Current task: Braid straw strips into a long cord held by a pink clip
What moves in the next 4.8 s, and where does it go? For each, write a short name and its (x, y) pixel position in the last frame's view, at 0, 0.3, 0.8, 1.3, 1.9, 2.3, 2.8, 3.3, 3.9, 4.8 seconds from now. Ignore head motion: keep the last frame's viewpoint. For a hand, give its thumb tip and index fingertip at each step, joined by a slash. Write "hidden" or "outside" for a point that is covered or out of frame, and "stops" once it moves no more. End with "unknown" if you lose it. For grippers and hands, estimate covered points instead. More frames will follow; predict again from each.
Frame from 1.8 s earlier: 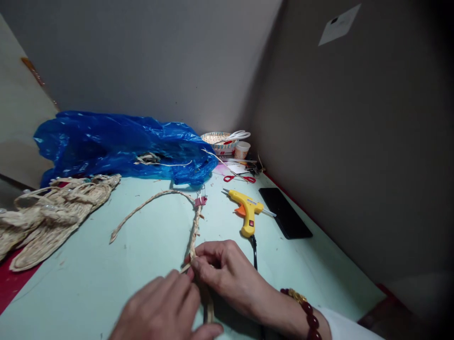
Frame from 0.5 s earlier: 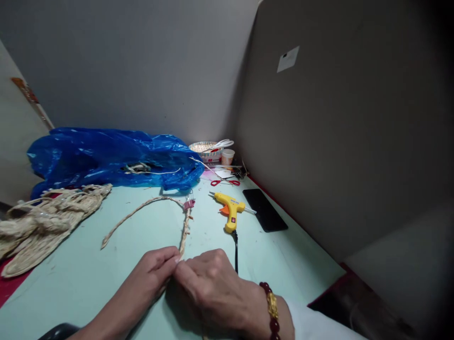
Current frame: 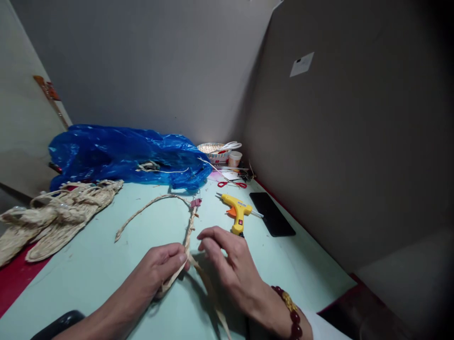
right hand: (199, 248)/(192, 254) (186, 256)/(186, 271) (192, 254)/(201, 278) (188, 258)/(183, 279) (194, 256)/(185, 286) (198, 265)/(207, 285) (191, 312)/(182, 297) (190, 259)/(189, 268) (191, 257)/(188, 275) (188, 262)/(191, 278)

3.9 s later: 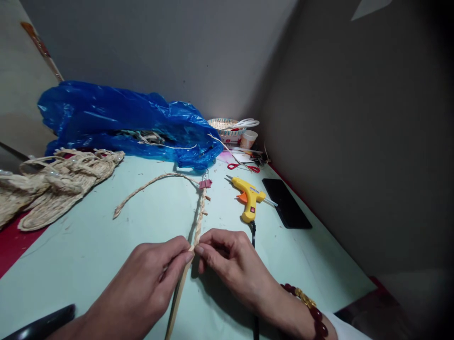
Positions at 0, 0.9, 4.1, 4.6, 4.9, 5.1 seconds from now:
braided straw cord: (201, 204) (202, 204) (200, 186) (187, 179) (200, 169) (201, 169)
pink binder clip: (206, 184) (206, 184) (207, 169) stops
left hand: (193, 250)/(188, 276) (202, 277)/(201, 267) (180, 206)/(173, 225) (171, 194)/(170, 207) (201, 176)/(198, 188) (204, 175)/(202, 186)
right hand: (199, 245)/(194, 263) (195, 251)/(198, 267) (211, 168)/(212, 163) (214, 165)/(223, 158) (211, 170)/(222, 162) (212, 169)/(224, 161)

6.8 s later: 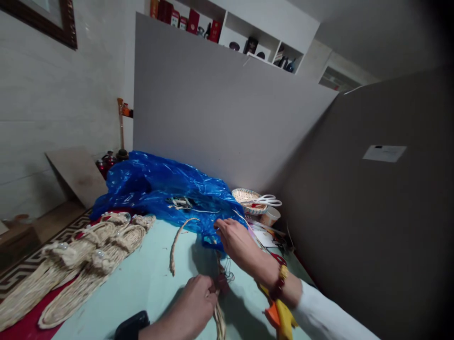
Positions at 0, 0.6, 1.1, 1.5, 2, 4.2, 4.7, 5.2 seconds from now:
left hand: (212, 294)/(215, 304) (210, 303)/(215, 312) stops
right hand: (219, 230)/(217, 235) (195, 214)/(196, 208) (181, 208)/(181, 202) (193, 210)/(194, 204) (202, 211)/(202, 208) (195, 197)/(194, 191) (198, 197)/(199, 191) (187, 210)/(189, 204)

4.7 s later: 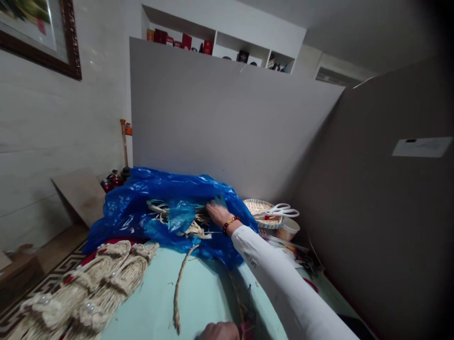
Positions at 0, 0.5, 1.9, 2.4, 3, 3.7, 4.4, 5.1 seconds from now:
bunch of loose straw strips: (194, 226) (189, 228) (196, 235) stops
wide straw strip: hidden hidden (267, 308) (246, 331) outside outside outside outside
right hand: (205, 213)/(204, 206) (193, 232)/(194, 224) outside outside outside outside outside unknown

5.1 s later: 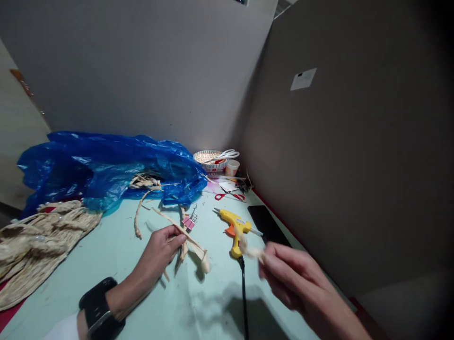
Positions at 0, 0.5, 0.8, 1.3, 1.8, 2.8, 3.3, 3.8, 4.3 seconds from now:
thin straw strip: hidden hidden hidden hidden hidden hidden hidden (196, 224) (264, 176)
right hand: (264, 256)/(274, 285) (288, 285)/(286, 282) (192, 242)/(193, 242) (197, 235)/(198, 246) (194, 238)/(195, 245) (193, 240)/(194, 246) (192, 242)/(193, 248) (202, 223)/(205, 228) (283, 188)/(281, 192)

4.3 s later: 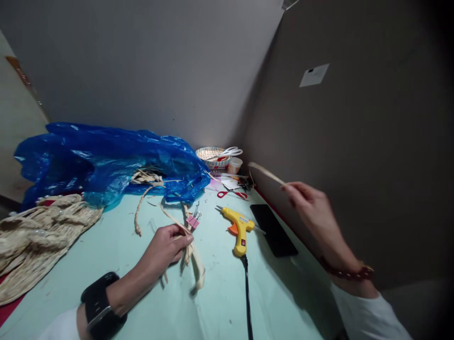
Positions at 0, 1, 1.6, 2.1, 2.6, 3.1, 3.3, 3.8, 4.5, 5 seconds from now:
wide straw strip: (191, 241) (210, 217) (199, 239) (198, 237) (205, 235) hidden hidden hidden (241, 270) (244, 279)
thin straw strip: (270, 175) (272, 222) stops
left hand: (198, 236)/(191, 240) (192, 228)/(189, 223) (197, 230)/(194, 231) (199, 233)/(196, 230) (202, 233)/(196, 232) (200, 234)/(195, 236) (199, 234)/(194, 236) (196, 233)/(190, 241) (199, 236)/(195, 237) (199, 232)/(193, 236)
right hand: (291, 187)/(287, 192) (211, 216)/(203, 235) (201, 235)/(201, 246) (201, 235)/(202, 240) (200, 234)/(202, 242) (199, 231)/(200, 240) (199, 232)/(199, 240) (200, 236)/(201, 248) (196, 250)/(189, 249) (195, 259)/(188, 244)

